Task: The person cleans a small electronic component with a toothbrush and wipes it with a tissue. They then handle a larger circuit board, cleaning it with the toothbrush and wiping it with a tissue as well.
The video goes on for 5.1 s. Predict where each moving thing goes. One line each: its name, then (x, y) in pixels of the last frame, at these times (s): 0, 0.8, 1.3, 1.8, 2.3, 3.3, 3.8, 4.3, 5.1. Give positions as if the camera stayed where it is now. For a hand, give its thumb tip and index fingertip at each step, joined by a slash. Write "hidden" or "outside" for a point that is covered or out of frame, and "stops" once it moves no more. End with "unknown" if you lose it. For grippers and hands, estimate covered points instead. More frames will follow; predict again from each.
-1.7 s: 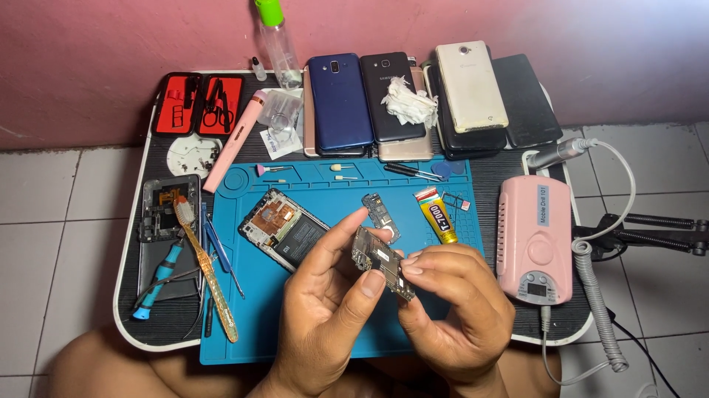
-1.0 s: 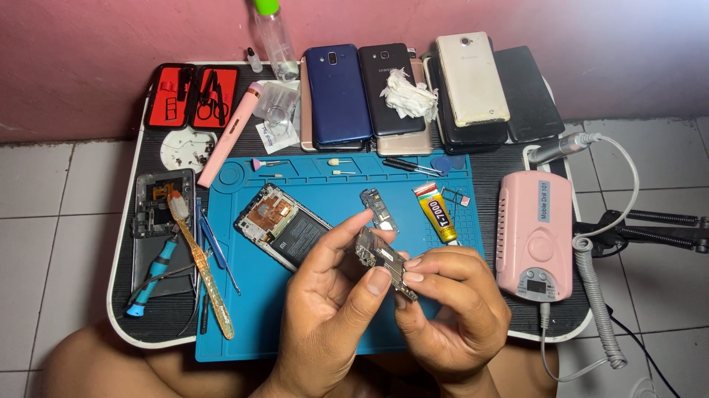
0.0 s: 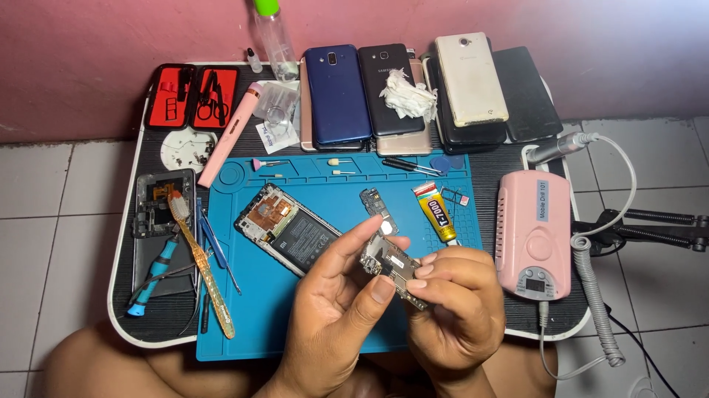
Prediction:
small phone circuit board: (393, 268) (401, 317) (392, 338) (393, 313) (388, 293) (383, 273) (381, 273) (381, 273) (367, 255)
left hand: (388, 284)/(381, 222) (366, 298)/(386, 299) (359, 313)/(360, 325) (365, 283)/(365, 297) (357, 270)/(357, 282) unknown
right hand: (409, 294)/(416, 287) (423, 325)/(433, 304) (423, 343)/(424, 326) (415, 313)/(413, 310) (408, 294)/(405, 289) (382, 309)/(376, 297) (369, 342)/(383, 311) (367, 303)/(415, 243) (380, 260)/(370, 232)

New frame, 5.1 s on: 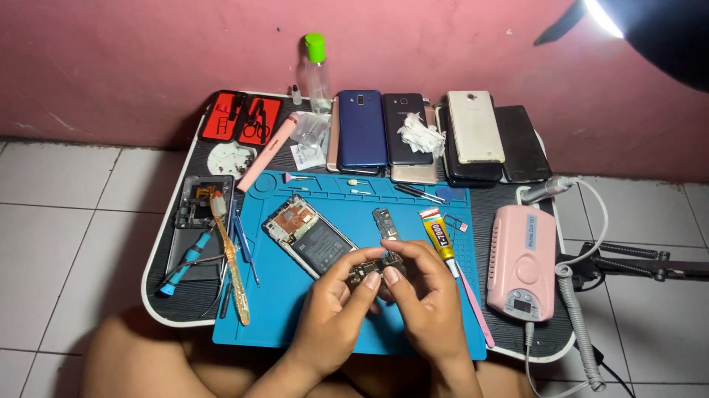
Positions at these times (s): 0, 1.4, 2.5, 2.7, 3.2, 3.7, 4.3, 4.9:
small phone circuit board: (374, 269) (385, 264) (381, 270) (383, 272) (410, 272) (415, 267) (417, 260) (408, 269)
opened phone with exposed battery: (312, 240) (312, 240) (312, 240) (312, 240) (312, 240) (326, 251) (319, 245) (319, 245)
left hand: (377, 277)/(385, 252) (372, 279)/(372, 238) (368, 265)/(377, 264) (371, 265)/(379, 266) (346, 290)/(342, 256) (293, 259)/(334, 225) (294, 264)/(353, 221) (295, 265)/(341, 226)
right hand: (388, 270)/(381, 246) (412, 251)/(395, 241) (394, 274)/(394, 287) (396, 274)/(396, 286) (417, 297)/(418, 295) (425, 293)/(430, 294) (430, 269)/(443, 280) (421, 270)/(427, 273)

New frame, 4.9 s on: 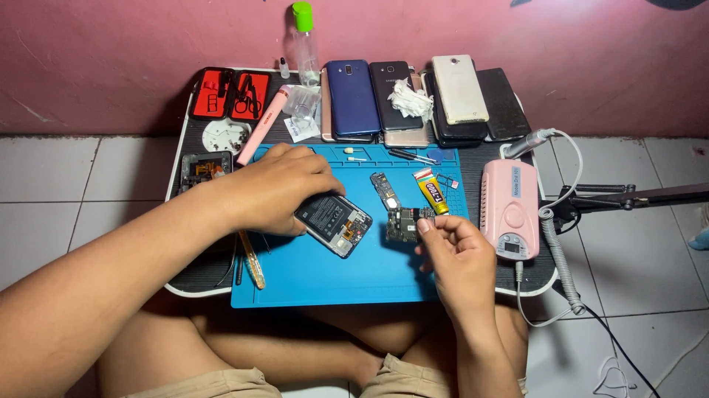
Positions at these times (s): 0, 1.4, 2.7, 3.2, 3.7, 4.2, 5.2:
small phone circuit board: (409, 226) hidden hidden (401, 239) stops
opened phone with exposed battery: (321, 213) (397, 243) (313, 296) (261, 309) (319, 298) (356, 229) (368, 232)
orange toothbrush: (246, 245) (246, 245) (246, 245) (246, 245) (386, 158) (418, 160) (433, 198)
left hand: (302, 231)/(343, 192) (404, 215)/(406, 210) (295, 233)/(329, 235) (234, 249)/(250, 226) (291, 227)/(327, 267) (351, 184)/(368, 176) (370, 214)/(369, 193)
right hand: (421, 225)/(427, 227) (427, 219)/(408, 227) (341, 207)/(339, 207) (242, 239)/(271, 245) (402, 214)/(393, 220) (436, 197)/(422, 193) (455, 227)/(448, 208)

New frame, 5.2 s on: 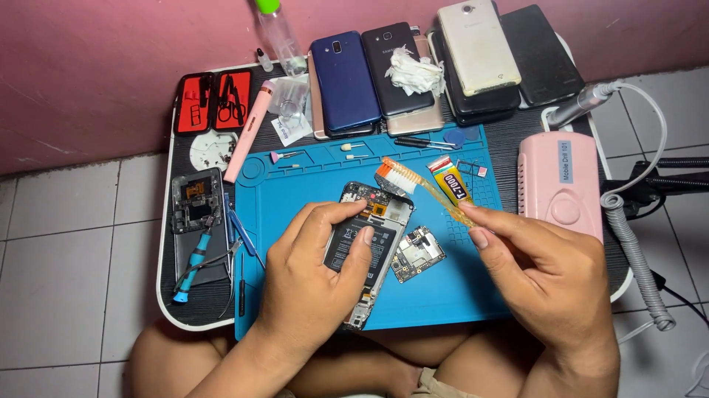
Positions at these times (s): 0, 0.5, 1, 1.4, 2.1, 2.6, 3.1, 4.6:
opened phone with exposed battery: (364, 254) (359, 254) (367, 258) (371, 260) (365, 287) (345, 280) (320, 195) (317, 198)
orange toothbrush: (445, 201) (418, 224) (421, 239) (431, 240) (458, 189) (448, 175) (477, 193) (443, 180)
left hand: (365, 232)/(360, 206) (357, 232)/(354, 214) (367, 239)/(357, 230) (372, 242)/(348, 234) (372, 254)/(374, 219) (354, 248)/(344, 170) (352, 224)/(322, 171) (365, 218)/(321, 174)
right hand: (480, 233)/(470, 208) (451, 252)/(439, 225) (460, 266)/(444, 241) (466, 264)/(455, 242) (408, 241)/(437, 242) (406, 233)/(448, 243) (386, 230)/(435, 257) (398, 229)/(442, 255)

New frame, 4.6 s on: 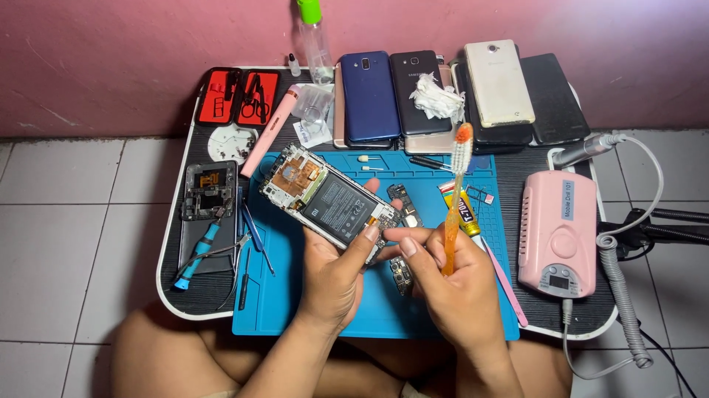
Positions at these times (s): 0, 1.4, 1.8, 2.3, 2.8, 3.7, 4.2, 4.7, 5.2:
opened phone with exposed battery: (330, 202) (324, 203) (330, 201) (326, 201) (329, 200) (336, 199) (351, 202) (351, 267) (361, 252)
orange toothbrush: (455, 200) (421, 250) (425, 249) (429, 239) (436, 251) (442, 251) (479, 203) (437, 229) (434, 245)
left hand: (375, 226)/(336, 179) (365, 218)/(326, 173) (371, 226)/(329, 174) (376, 223)/(335, 175) (378, 225)/(338, 177) (385, 229)/(343, 179) (384, 227)/(364, 184) (351, 239)/(368, 233) (367, 242)/(375, 223)
right hand: (405, 241)/(444, 271) (451, 281)/(430, 256) (460, 278)/(440, 256) (458, 270)/(442, 248) (474, 282)/(451, 262) (477, 279)/(455, 259) (493, 244)/(473, 257) (464, 263)/(446, 235) (480, 292)/(463, 258)

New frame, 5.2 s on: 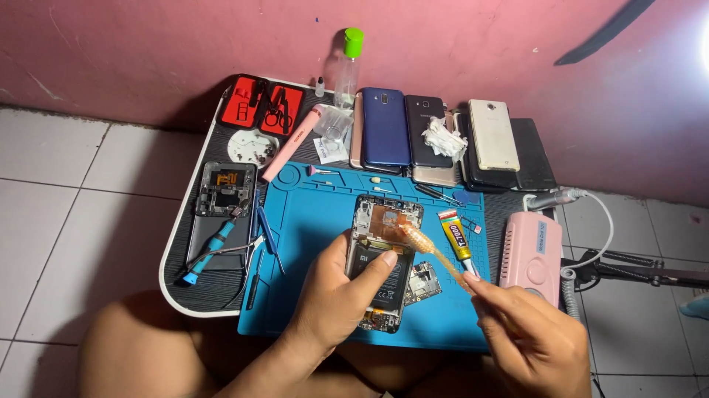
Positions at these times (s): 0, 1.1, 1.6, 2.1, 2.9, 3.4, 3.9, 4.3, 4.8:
opened phone with exposed battery: (382, 263) (387, 251) (397, 260) (393, 257) (396, 257) (398, 256) (396, 270) (387, 271) (389, 275)
orange toothbrush: (445, 263) (443, 284) (436, 260) (433, 276) (445, 281) (418, 269) (423, 263) (435, 260) (437, 242)
left hand: (391, 255)/(394, 239) (396, 246)/(392, 236) (379, 238)/(384, 263) (374, 239)/(371, 267) (376, 238)/(375, 266) (366, 232)/(381, 262) (393, 251)/(402, 239) (384, 253)/(391, 245) (389, 261)/(394, 251)
right hand: (482, 307)/(471, 276) (467, 316)/(461, 291) (468, 289)/(456, 268) (469, 306)/(456, 286) (475, 314)/(464, 294) (442, 304)/(436, 278) (441, 300)/(437, 270) (453, 295)/(447, 265) (449, 276)/(446, 248)

